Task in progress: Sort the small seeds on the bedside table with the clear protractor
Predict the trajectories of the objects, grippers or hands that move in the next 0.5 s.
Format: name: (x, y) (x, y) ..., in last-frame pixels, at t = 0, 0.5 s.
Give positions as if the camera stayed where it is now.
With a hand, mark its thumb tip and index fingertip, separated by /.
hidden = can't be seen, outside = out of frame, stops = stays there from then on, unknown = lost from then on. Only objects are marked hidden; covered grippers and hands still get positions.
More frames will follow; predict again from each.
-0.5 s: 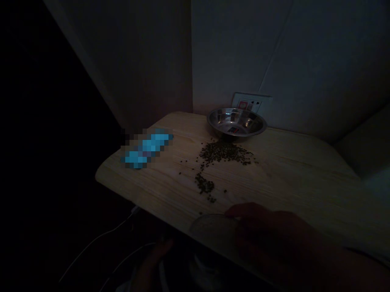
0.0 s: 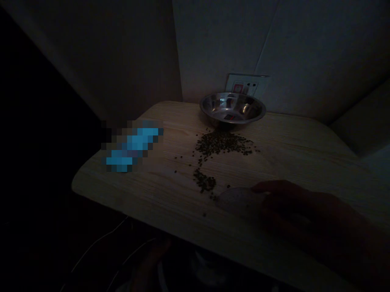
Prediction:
clear plastic protractor: (243, 203) (244, 185)
left hand: (167, 235)/(174, 225) (170, 231)/(175, 213)
right hand: (263, 208)/(246, 197) (265, 191)/(256, 178)

